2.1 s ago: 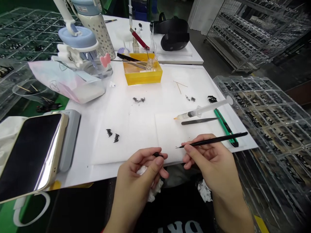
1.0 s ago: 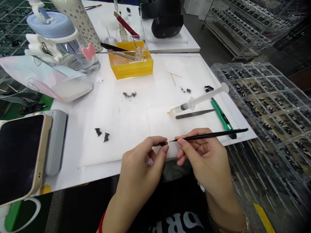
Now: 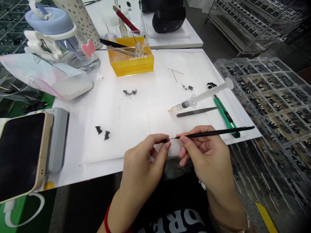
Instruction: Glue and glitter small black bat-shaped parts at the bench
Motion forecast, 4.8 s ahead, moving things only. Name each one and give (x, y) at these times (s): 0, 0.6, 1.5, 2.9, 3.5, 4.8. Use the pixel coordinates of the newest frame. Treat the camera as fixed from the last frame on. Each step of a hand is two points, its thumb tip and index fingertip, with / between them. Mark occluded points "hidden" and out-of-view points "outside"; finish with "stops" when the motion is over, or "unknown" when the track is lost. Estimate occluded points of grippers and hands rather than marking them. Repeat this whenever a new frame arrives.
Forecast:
long black fine-tipped tool: (214, 133) (213, 132) (212, 132) (210, 119) (205, 117) (200, 120)
small black bat-shaped part: (165, 140) (164, 140) (164, 142) (161, 143) (163, 143) (152, 147)
left hand: (167, 146)/(168, 140) (167, 145)/(167, 141) (166, 147)/(168, 141) (164, 145)/(167, 138) (165, 145)/(168, 138) (156, 150)/(156, 144)
right hand: (181, 137)/(189, 136) (180, 137)/(186, 135) (180, 137)/(188, 134) (177, 138)/(183, 133) (173, 139)/(178, 134) (173, 140)/(175, 138)

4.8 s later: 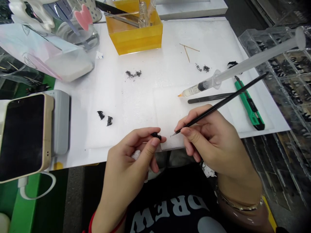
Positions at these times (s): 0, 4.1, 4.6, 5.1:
long black fine-tipped tool: (220, 104) (218, 114) (218, 114) (235, 129)
small black bat-shaped part: (156, 135) (140, 130) stops
right hand: (181, 128)/(184, 126) (182, 133)/(185, 129) (181, 134)/(185, 129) (186, 138)/(188, 136)

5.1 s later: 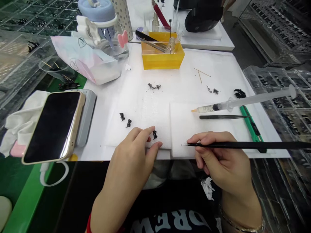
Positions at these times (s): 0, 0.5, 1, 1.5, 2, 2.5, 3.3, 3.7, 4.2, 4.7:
long black fine-tipped tool: (245, 145) (240, 145) (237, 137) (237, 122) (228, 121) (226, 122) (225, 123) (225, 123) (230, 127) (229, 126)
small black bat-shaped part: (155, 135) (155, 135) (155, 135) (177, 147) (180, 143) stops
left hand: (156, 142)/(154, 129) (155, 142)/(153, 128) (155, 142)/(155, 131) (174, 152)/(177, 141) (185, 149)/(181, 139) (186, 151)/(181, 140) (185, 147)/(177, 141) (186, 149)/(179, 141) (184, 151)/(178, 141) (185, 153)/(179, 142)
right hand: (199, 148)/(203, 146) (196, 148)/(197, 146) (196, 144)/(198, 143) (201, 135)/(205, 131) (199, 135)/(200, 132) (194, 139)/(197, 134) (194, 139)/(197, 134) (196, 138)/(196, 133) (196, 142)/(199, 137) (196, 141)/(199, 137)

